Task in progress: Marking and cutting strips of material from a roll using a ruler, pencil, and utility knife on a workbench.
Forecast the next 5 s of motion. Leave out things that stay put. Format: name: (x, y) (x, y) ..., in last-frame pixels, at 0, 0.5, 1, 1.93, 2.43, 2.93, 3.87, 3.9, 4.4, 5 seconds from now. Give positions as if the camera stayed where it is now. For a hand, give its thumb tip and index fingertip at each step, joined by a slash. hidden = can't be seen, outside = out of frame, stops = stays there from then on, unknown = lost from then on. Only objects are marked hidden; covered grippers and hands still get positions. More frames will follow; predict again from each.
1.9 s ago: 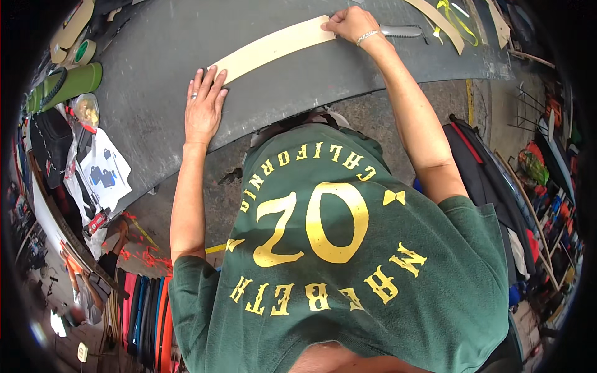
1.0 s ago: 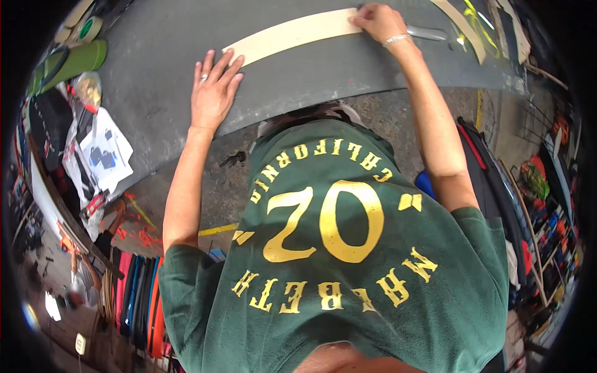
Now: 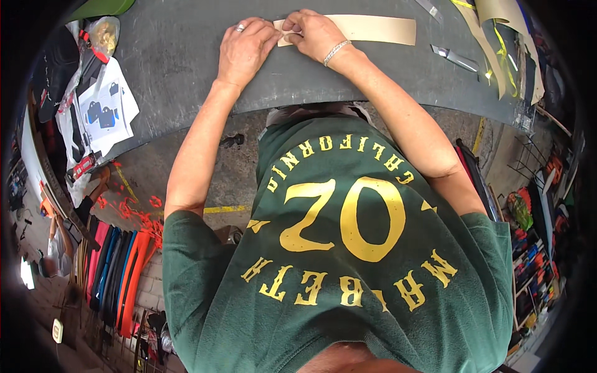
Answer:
long straight tan cardboard strip: (349, 27) (348, 27) (360, 24) (370, 28) stops
silver utility knife: (456, 58) (456, 58) (456, 58) (300, 44) (295, 46) (295, 41) (330, 40) (324, 39) (313, 34) (314, 35)
left hand: (280, 38)/(276, 32) (279, 38)/(276, 35) (277, 35)/(278, 21) (283, 36)/(281, 16) (285, 35)/(281, 18) (287, 35)/(283, 16) (308, 21)/(312, 14) (302, 24)/(306, 16) (304, 25)/(309, 14) (307, 26)/(313, 15)
right hand: (292, 36)/(291, 27) (292, 36)/(292, 28) (316, 31)/(316, 24) (312, 49)/(316, 42) (307, 49)/(309, 42) (307, 48)/(308, 40) (337, 43)/(345, 38) (330, 43)/(337, 38) (324, 41)/(330, 35) (326, 41)/(332, 34)

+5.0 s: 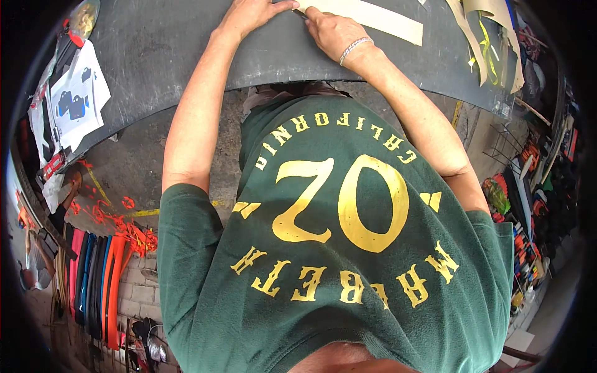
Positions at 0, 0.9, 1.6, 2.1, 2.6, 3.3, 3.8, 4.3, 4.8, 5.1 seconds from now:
long straight tan cardboard strip: (360, 12) (365, 12) outside (283, 1) (291, 7) stops
silver utility knife: (301, 15) (432, 48) (454, 66) stops
left hand: (293, 8)/outside (367, 30)/outside outside (169, 5)/(148, 4) (254, 15)/outside (263, 17)/(211, 7) (256, 21)/(215, 18) (244, 23)/(206, 15) (219, 56)/(192, 56) outside
right hand: (310, 23)/(317, 17) (423, 38)/(423, 44) (360, 18)/outside (295, 27)/outside (284, 18)/(280, 1) outside outside outside unknown

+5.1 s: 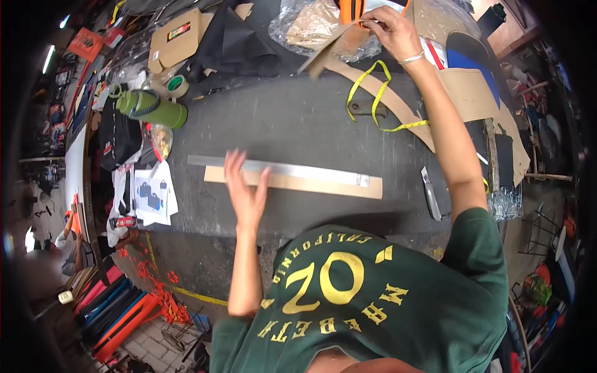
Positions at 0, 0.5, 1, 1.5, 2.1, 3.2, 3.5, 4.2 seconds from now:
rounded tan cardboard pattern piece: (336, 45) (341, 167) (358, 193) (362, 201) (297, 155) (289, 166) (293, 166) (293, 169)
left hand: (271, 172)/(247, 156) (331, 182)/(323, 145) (360, 226)/(344, 166) (360, 236)/(357, 174) (271, 157)/(273, 144) (290, 174)/(293, 157) stops
right hand: (370, 22)/(369, 16) (365, 109)/(369, 103) (390, 165)/(407, 153) (374, 211)/(377, 186) (336, 158)/(354, 141) (324, 158)/(339, 140) (324, 165)/(333, 147) (322, 168)/(327, 157)

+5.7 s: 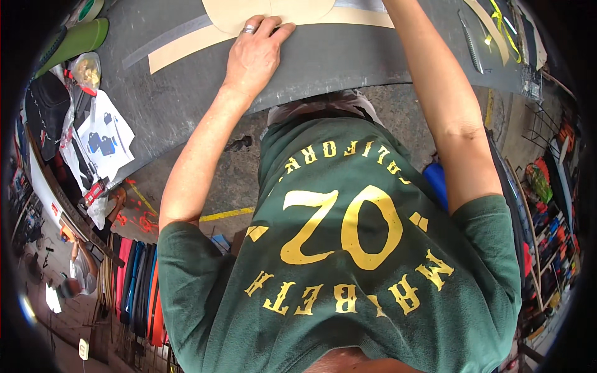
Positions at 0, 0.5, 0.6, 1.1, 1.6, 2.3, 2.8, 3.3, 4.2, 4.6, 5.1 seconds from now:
rounded tan cardboard pattern piece: (269, 8) (276, 6) (272, 9) (276, 8) (276, 9) (282, 7) (289, 5) (299, 1) (321, 2) (332, 1) (345, 5)
left hand: (278, 39)/(295, 25) (275, 41)/(294, 24) (276, 43)/(296, 25) (280, 42)/(305, 24) (280, 47)/(309, 26) (289, 44)/(315, 26) (298, 44)/(317, 25) (303, 43)/(323, 25) (310, 45)/(330, 25) (312, 43)/(333, 24) (315, 45)/(338, 26)
right hand: outside outside outside outside outside outside outside outside outside outside (438, 10)/(443, 9)

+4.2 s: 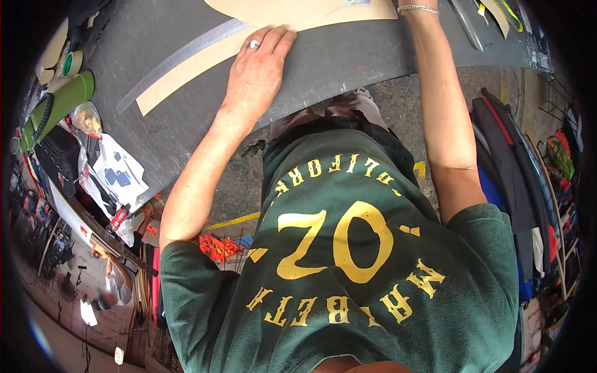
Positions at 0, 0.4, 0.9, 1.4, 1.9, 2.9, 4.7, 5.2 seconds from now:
rounded tan cardboard pattern piece: (280, 10) (292, 5) (306, 4) (319, 4) (329, 3) outside outside (353, 3)
left hand: (280, 57)/(295, 32) (282, 55)/(298, 30) (285, 57)/(303, 30) (291, 53)/(308, 27) (300, 51)/(318, 27) (317, 46)/(340, 22) (313, 59)/(330, 33) (323, 52)/(336, 28)
right hand: outside outside outside outside (420, 5)/(427, 3) (418, 6)/(427, 2) unknown

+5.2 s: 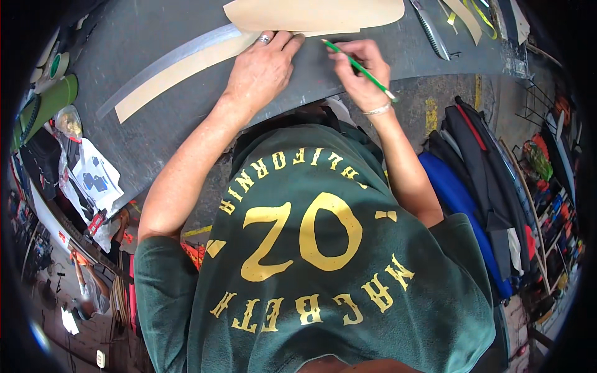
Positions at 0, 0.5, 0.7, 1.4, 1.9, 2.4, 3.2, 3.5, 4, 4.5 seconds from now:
rounded tan cardboard pattern piece: (315, 14) (308, 18) (309, 18) (309, 21) (370, 11) (372, 10) outside outside outside hidden
green pencil: (358, 69) (341, 66) (340, 66) (340, 65) (338, 68) (345, 68) (347, 64) (401, 69) hidden outside
left hand: (289, 61)/(302, 38) (281, 61)/(297, 37) (281, 61)/(296, 36) (294, 67)/(299, 39) (301, 27)/(286, 3) (307, 24)/outside outside outside outside unknown
right hand: (341, 53)/(344, 50) (322, 52)/(331, 52) (322, 52)/(330, 51) (321, 52)/(329, 51) (322, 54)/(330, 53) (324, 54)/(332, 53) (328, 52)/(334, 52) (395, 44)/(385, 34) outside outside

